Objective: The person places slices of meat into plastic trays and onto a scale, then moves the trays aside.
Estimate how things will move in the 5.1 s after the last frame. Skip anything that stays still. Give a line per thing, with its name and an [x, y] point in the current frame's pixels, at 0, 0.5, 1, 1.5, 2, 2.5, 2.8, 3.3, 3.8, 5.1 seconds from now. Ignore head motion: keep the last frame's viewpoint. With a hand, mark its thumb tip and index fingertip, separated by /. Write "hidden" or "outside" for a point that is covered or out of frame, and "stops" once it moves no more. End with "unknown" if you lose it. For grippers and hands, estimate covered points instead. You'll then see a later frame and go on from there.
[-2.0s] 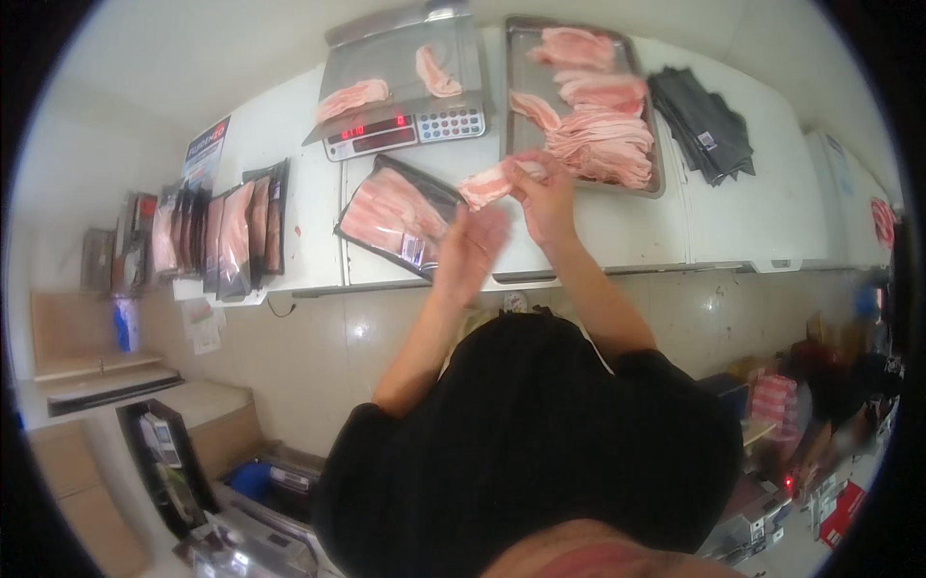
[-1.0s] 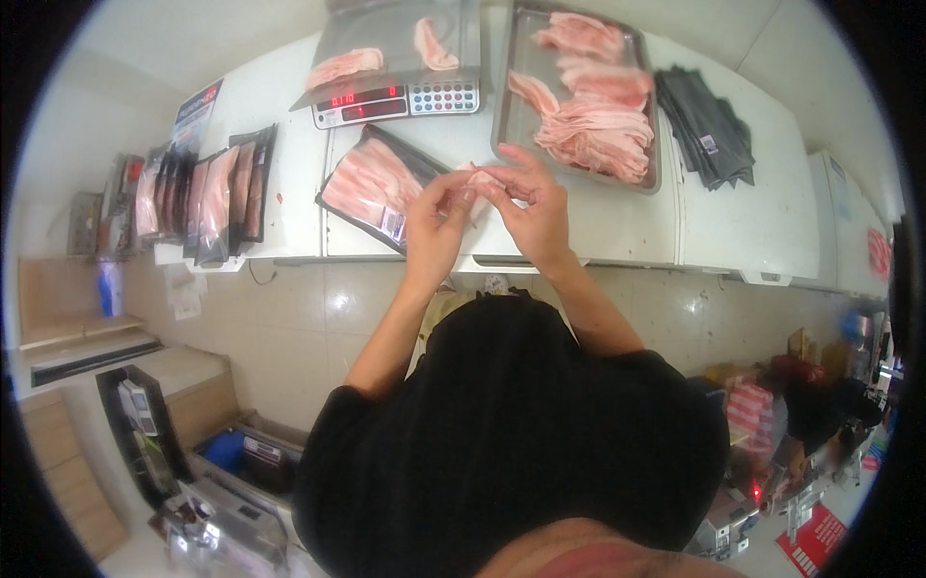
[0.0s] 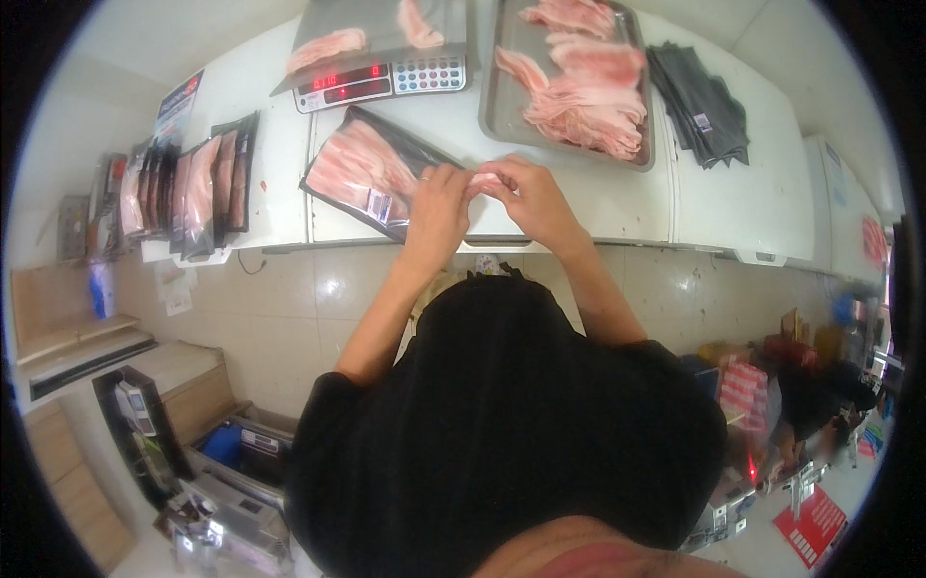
black and clear vacuum bag of pork: [370, 173] [370, 173] [370, 173] [378, 169] [370, 164] [349, 160] [376, 170] [372, 171] [378, 174] [378, 174]
pork belly slice: [483, 184] [478, 180] [471, 177] [502, 231] [401, 176] [348, 150] [373, 154] hidden hidden hidden
pork belly slice: [417, 26] [417, 26] [417, 26] [417, 26] [417, 26] [417, 26] [417, 26] [417, 26] [451, 26] [506, 171]
left hand: [472, 191]/[472, 175] [473, 190]/[470, 173] [445, 152]/[447, 147] [436, 215]/[420, 217] [439, 209]/[435, 209] [443, 222]/[439, 215] [352, 147]/[354, 133] [345, 165]/[349, 140] [304, 203]/[300, 188] [518, 185]/[514, 161]
right hand: [489, 185]/[483, 170] [484, 174]/[482, 175] [499, 167]/[462, 149] [526, 259]/[509, 227] [402, 185]/[392, 160] [364, 156]/[360, 125] [409, 163]/[394, 142] [515, 179]/[519, 177] [429, 15]/[449, 2] [519, 174]/[526, 140]

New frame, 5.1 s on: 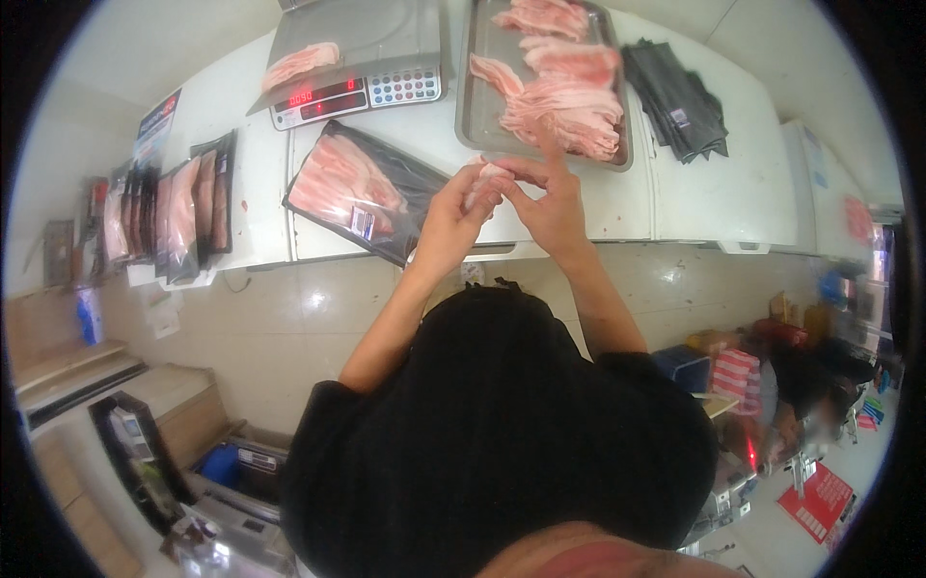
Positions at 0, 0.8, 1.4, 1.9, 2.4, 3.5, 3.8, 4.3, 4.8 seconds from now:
black and clear vacuum bag of pork: [362, 192] [362, 192] [362, 192] [362, 192] [362, 192] [350, 182] [347, 178] [349, 176] [362, 183]
pork belly slice: [485, 181] [482, 185] [476, 197] [456, 173] [470, 203] [362, 178] [351, 168] [349, 161] [355, 158]
left hand: [497, 194]/[492, 170] [477, 196]/[474, 171] [469, 207]/[466, 193] [441, 169]/[438, 160] [441, 205]/[432, 194] [406, 230]/[400, 229] [406, 230]/[399, 228] [401, 233]/[400, 227] [344, 163]/[347, 143]
right hand: [498, 183]/[503, 149] [487, 193]/[477, 168] [479, 194]/[482, 191] [482, 182]/[456, 171] [500, 223]/[473, 196] [358, 174]/[355, 150] [368, 185]/[364, 159] [363, 185]/[360, 156] [365, 169]/[357, 138]

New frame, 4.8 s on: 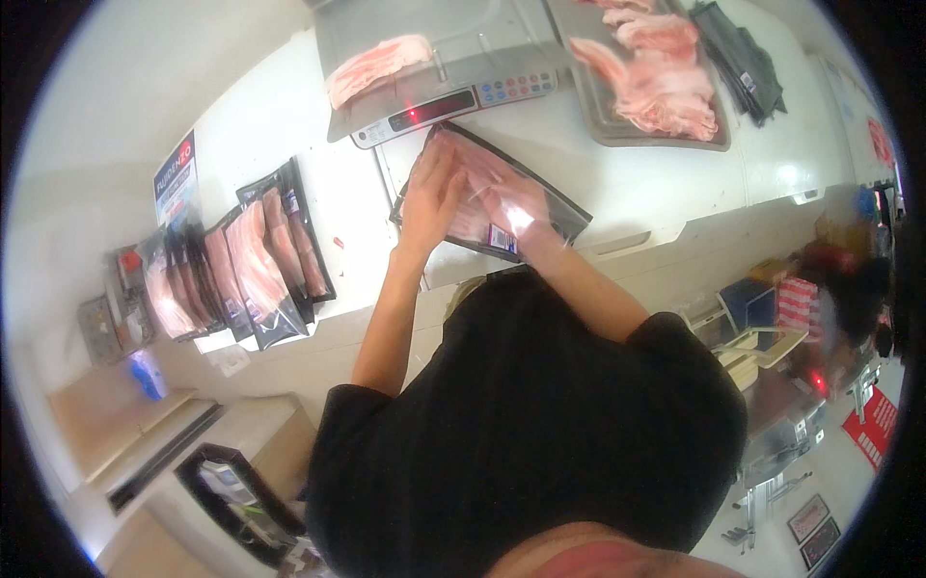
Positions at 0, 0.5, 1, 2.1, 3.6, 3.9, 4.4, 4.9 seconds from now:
pork belly slice: hidden hidden [367, 68] [403, 71] [623, 191] [622, 185] [633, 183] [610, 180]
left hand: [460, 175]/[453, 151] [463, 175]/[460, 153] [455, 179]/[445, 144] [423, 174]/[392, 160] [634, 208]/[632, 189] [628, 201]/[626, 181] [643, 194]/[631, 174] [590, 180]/[572, 164]
right hand: [499, 182]/[469, 145] [551, 215]/[536, 189] [520, 66]/[508, 44] [411, 61]/[401, 48] [649, 197]/[635, 176] [635, 191]/[624, 174] [658, 166]/[631, 132] [650, 172]/[595, 154]

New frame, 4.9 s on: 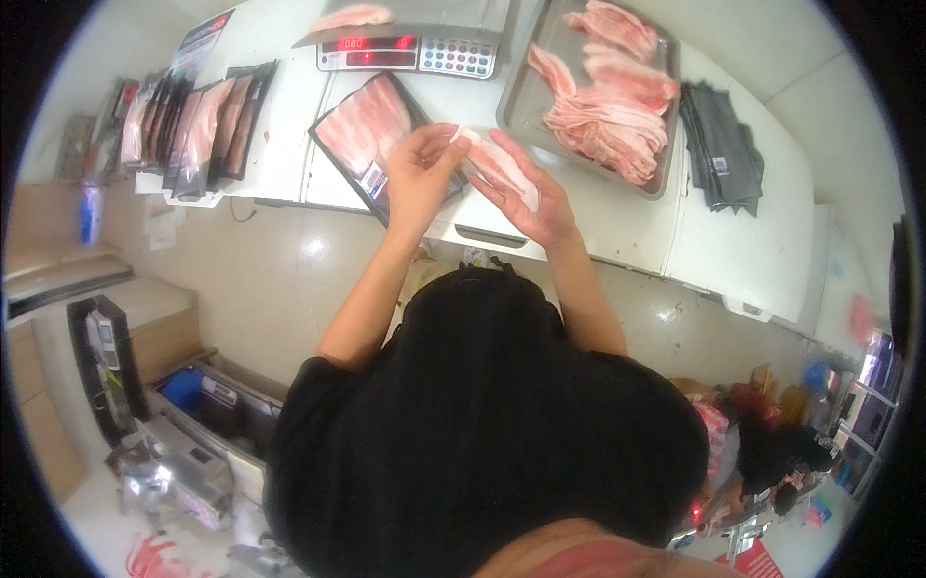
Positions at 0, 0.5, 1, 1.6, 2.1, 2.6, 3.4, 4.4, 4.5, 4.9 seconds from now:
pork belly slice: [496, 163] [475, 239] [422, 174] [401, 161] hidden hidden hidden hidden hidden hidden
pork belly slice: hidden hidden hidden hidden hidden [370, 13] [370, 14] outside outside [396, 121]
left hand: [463, 143]/[458, 129] [425, 209]/[420, 209] [422, 219]/[417, 219] [362, 158]/[355, 152] [338, 159]/[329, 152] [332, 150]/[328, 147] [332, 148]/[328, 149] [328, 148]/[327, 150] [321, 145]/[326, 147] [390, 124]/[407, 119]
right hand: [530, 159]/[490, 134] [494, 244]/[475, 222] [401, 181]/[395, 172] [400, 200]/[408, 194] [525, 178]/[525, 170] [379, 18]/[389, 0] [382, 24]/[385, 7] outside outside [423, 120]/[410, 105]

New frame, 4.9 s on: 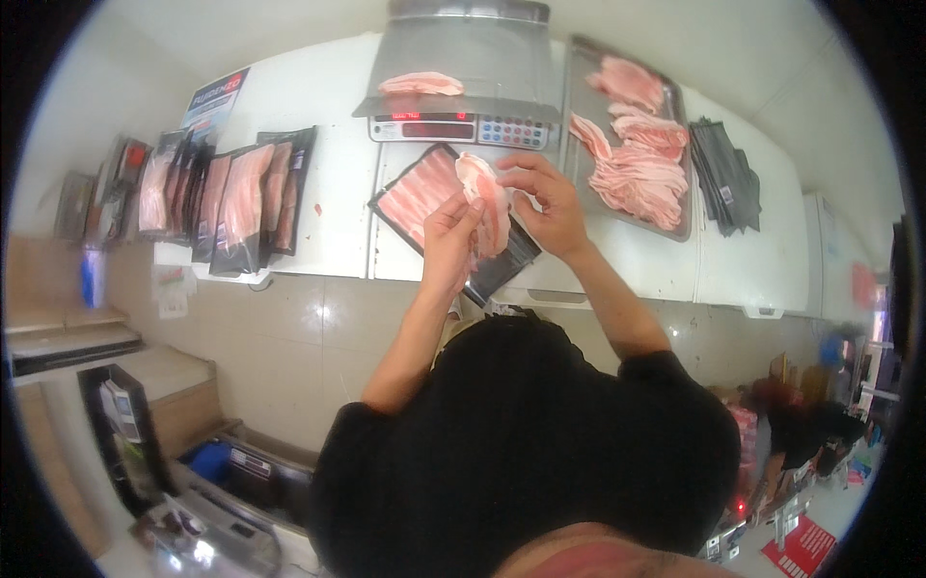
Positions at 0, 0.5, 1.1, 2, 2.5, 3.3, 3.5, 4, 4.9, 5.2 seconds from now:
pork belly slice: [485, 199] [540, 217] [529, 230] [446, 221] [513, 243] [549, 259] [551, 259] [559, 253] [537, 257] [550, 297]
small pork belly slice: hidden hidden [529, 233] [503, 82] stops
left hand: [476, 202]/[488, 196] [534, 215]/[541, 207] [521, 233]/[528, 223] [451, 229]/[438, 202] [516, 258]/[502, 224] [539, 273]/[536, 255] [537, 270]/[536, 254] [540, 277]/[532, 272] [520, 243]/[517, 242] [500, 278]/[482, 284]
right hand: [509, 198]/[501, 186] [552, 219]/[561, 201] [535, 230]/[534, 215] [522, 65]/[524, 46] [523, 232]/[510, 205] [555, 260]/[545, 244] [555, 262]/[548, 249] [573, 242]/[566, 243] [565, 268]/[537, 235] [569, 314]/[553, 289]

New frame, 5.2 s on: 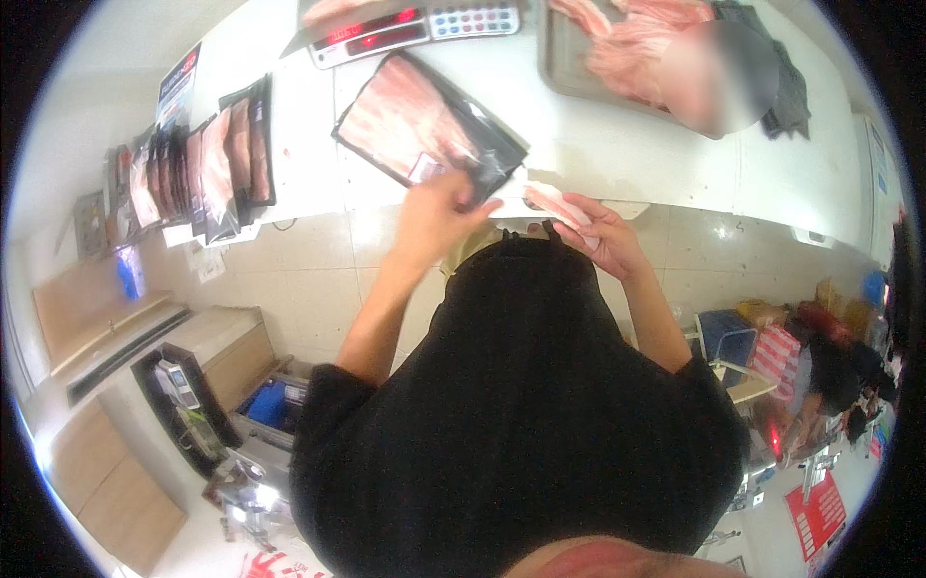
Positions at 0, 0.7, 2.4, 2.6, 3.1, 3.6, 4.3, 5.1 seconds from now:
pork belly slice: [554, 207] [429, 134] hidden hidden hidden hidden hidden hidden
small pork belly slice: outside outside outside outside outside [355, 93] [581, 157] [580, 170]
pork belly slice: [340, 6] [340, 6] [340, 6] outside outside [386, 80] [557, 144] [562, 161]
left hand: [485, 191]/[465, 199] [456, 186]/[455, 182] [364, 163]/[353, 155] [364, 161]/[354, 155] [369, 160]/[361, 158] [379, 123]/[361, 99] [559, 153]/[551, 127] [557, 169]/[553, 147]
right hand: [580, 226]/[559, 195] [440, 153]/[421, 139] outside outside outside [411, 65]/[408, 15] [584, 140]/[583, 109] [580, 155]/[578, 142]

